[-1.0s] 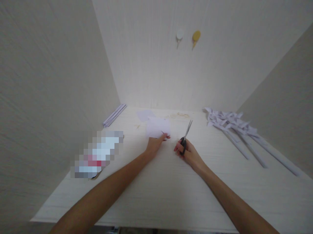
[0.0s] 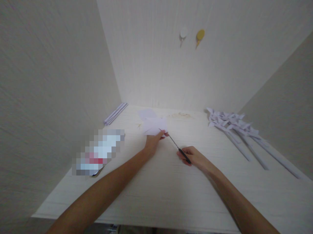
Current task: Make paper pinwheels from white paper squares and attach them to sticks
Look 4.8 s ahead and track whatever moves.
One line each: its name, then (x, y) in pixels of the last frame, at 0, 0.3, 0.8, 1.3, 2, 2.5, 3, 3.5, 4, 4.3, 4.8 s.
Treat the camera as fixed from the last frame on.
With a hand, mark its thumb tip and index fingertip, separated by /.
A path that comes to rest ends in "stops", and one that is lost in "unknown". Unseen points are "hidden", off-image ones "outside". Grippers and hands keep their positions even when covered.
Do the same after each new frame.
black-handled scissors: (179, 149) (179, 149) (179, 149) (178, 149) (177, 149) (177, 149) (184, 139) (193, 138) (193, 141) stops
white paper square with slits: (155, 127) (155, 127) (155, 126) (154, 128) (155, 128) (154, 128) (156, 127) (167, 133) stops
left hand: (164, 131)/(165, 131) (165, 131)/(166, 132) (164, 131)/(165, 132) (165, 130)/(164, 131) (164, 131)/(164, 132) (164, 131)/(164, 132) (166, 131)/(167, 134) (176, 140)/(175, 139) stops
right hand: (177, 153)/(184, 161) (176, 153)/(185, 162) (176, 152)/(185, 161) (175, 152)/(183, 162) (174, 153)/(182, 162) (174, 153)/(182, 162) (177, 145)/(181, 152) (179, 144)/(182, 144) stops

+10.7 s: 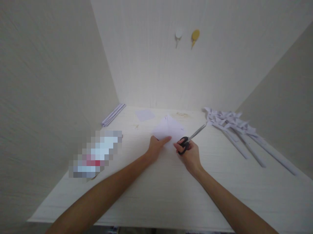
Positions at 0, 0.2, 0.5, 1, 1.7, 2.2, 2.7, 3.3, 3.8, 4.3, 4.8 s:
black-handled scissors: (190, 138) (190, 138) (191, 138) (187, 139) (188, 139) (190, 138) (180, 140) (173, 149) stops
white paper square with slits: (168, 131) (169, 131) (168, 131) (165, 130) (167, 131) (166, 132) (155, 125) stops
left hand: (171, 137)/(170, 134) (173, 139)/(172, 135) (174, 140)/(172, 135) (172, 137)/(170, 135) (174, 139)/(171, 135) (173, 139)/(172, 140) (161, 130)/(161, 132) stops
right hand: (175, 144)/(179, 143) (177, 142)/(180, 143) (177, 143)/(181, 143) (172, 149)/(177, 145) (173, 145)/(179, 145) (176, 142)/(181, 144) (177, 143)/(175, 150) (171, 154)/(180, 163) stops

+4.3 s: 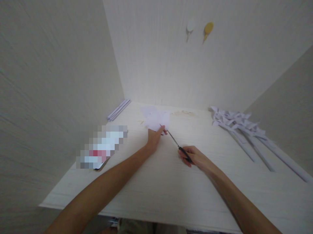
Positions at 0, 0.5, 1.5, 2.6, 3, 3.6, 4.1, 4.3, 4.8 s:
black-handled scissors: (179, 146) (179, 146) (179, 146) (178, 145) (177, 146) (177, 146) (177, 146) (177, 147) (182, 139)
right hand: (177, 150)/(184, 160) (177, 150)/(185, 160) (177, 151)/(185, 160) (178, 150)/(185, 159) (176, 150)/(182, 161) (175, 150)/(182, 160) (175, 150)/(182, 160) (174, 151)/(183, 160) (179, 144)/(181, 153)

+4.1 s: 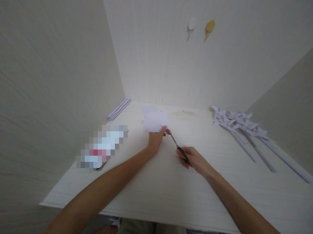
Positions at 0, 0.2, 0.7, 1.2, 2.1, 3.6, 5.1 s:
black-handled scissors: (177, 146) (177, 147) (182, 139) (193, 133) (172, 109) stops
white paper square with slits: (156, 122) (154, 121) (156, 121) (163, 124) (166, 125) (165, 126) (169, 128)
left hand: (166, 126)/(169, 130) (165, 126)/(167, 129) (167, 127)/(168, 129) (171, 131)/(172, 136) (172, 134)/(172, 136) (173, 135)/(173, 138) (176, 135)/(174, 141)
right hand: (176, 150)/(183, 160) (175, 151)/(183, 160) (180, 144)/(181, 153) (187, 138)/(185, 141) (176, 112)/(177, 111) (185, 126)/(183, 122) (178, 137)/(178, 142)

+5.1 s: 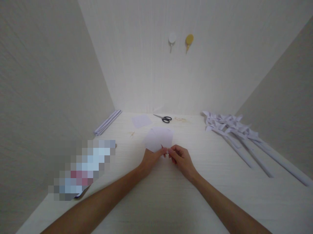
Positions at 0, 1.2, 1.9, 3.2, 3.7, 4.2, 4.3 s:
left hand: (167, 147)/(164, 154) (166, 147)/(163, 153) (154, 138)/(156, 139) (165, 146)/(164, 142) (163, 144)/(161, 140) stops
right hand: (169, 149)/(169, 155) (166, 154)/(169, 155) (166, 153)/(171, 157) (166, 151)/(167, 158) (165, 156)/(165, 157) stops

